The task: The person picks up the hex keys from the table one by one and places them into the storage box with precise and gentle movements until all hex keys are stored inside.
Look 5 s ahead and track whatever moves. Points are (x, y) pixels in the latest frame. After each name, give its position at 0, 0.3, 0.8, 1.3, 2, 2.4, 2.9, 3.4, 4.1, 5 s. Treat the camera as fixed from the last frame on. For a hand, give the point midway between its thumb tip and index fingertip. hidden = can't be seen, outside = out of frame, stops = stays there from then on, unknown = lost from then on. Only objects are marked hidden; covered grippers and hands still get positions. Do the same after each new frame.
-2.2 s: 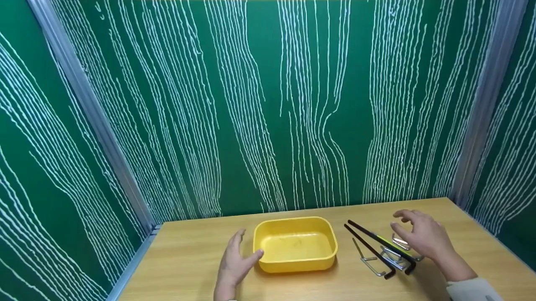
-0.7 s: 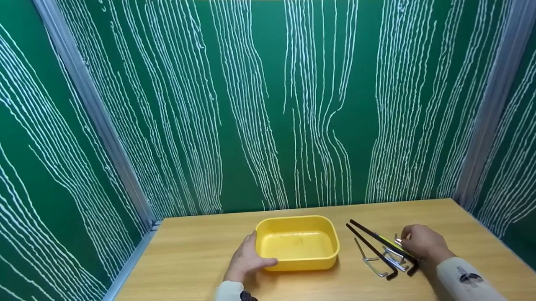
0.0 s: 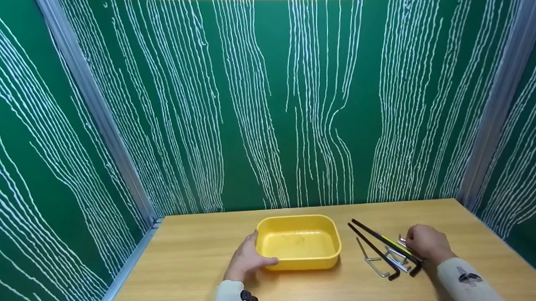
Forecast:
short thick silver hex key: (403, 240) (402, 234) (389, 221) (371, 215) (342, 215) (328, 219) (313, 226) (301, 233) (300, 244) (302, 248)
right hand: (420, 243) (415, 239) (401, 223) (384, 218) (355, 217) (341, 221) (327, 226) (316, 234) (313, 242) (315, 247)

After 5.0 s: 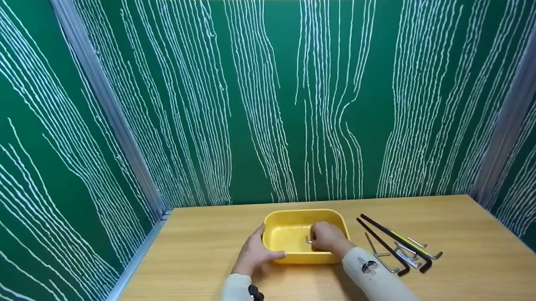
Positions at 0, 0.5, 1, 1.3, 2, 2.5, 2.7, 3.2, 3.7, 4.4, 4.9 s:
right hand: (323, 241) (314, 231) (322, 222) (332, 216) (358, 210) (381, 210) (390, 212) (408, 224) (420, 237) (427, 243) (424, 242)

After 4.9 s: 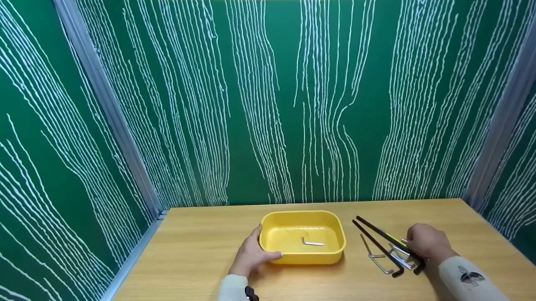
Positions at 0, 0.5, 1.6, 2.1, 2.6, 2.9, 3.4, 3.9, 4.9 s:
small silver hex key: (405, 241) (398, 231) (369, 226) (348, 224) (331, 226) (323, 228) (315, 234) (313, 240) (316, 250)
right hand: (418, 244) (410, 233) (381, 226) (360, 224) (342, 226) (335, 228) (327, 233) (326, 240) (328, 246)

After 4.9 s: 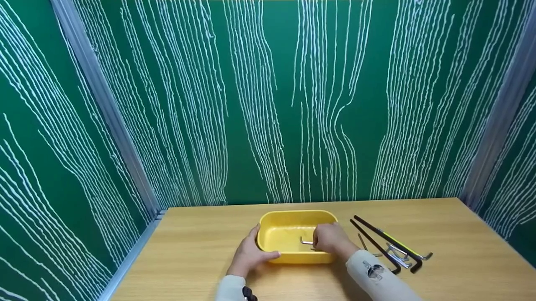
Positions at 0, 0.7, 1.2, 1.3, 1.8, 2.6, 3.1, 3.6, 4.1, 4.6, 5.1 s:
right hand: (326, 245) (322, 240) (321, 236) (323, 233) (347, 223) (385, 224) (400, 227) (417, 237) (432, 254) stops

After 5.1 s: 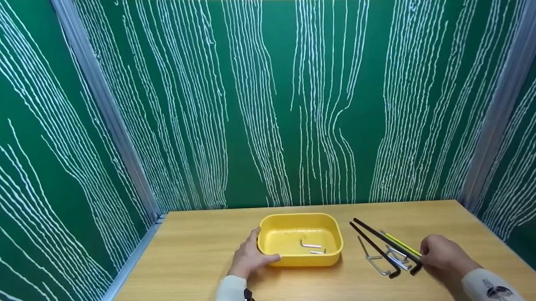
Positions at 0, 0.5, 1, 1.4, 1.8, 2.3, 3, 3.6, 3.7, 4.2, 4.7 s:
yellow-sleeved hex key: (405, 246) (405, 239) (397, 234) (391, 229) (381, 225) (370, 222) (339, 221) (321, 231) (318, 232) (309, 239) (306, 247)
right hand: (432, 259) (430, 252) (423, 245) (417, 238) (406, 230) (398, 228) (365, 225) (347, 229) (343, 230) (334, 235) (333, 245)

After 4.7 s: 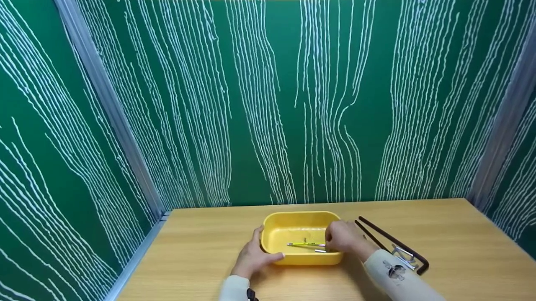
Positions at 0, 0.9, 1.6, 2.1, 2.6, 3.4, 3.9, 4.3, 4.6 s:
right hand: (338, 243) (337, 244) (340, 226) (359, 226) (379, 239) (390, 254) (388, 254) (385, 250) (386, 245)

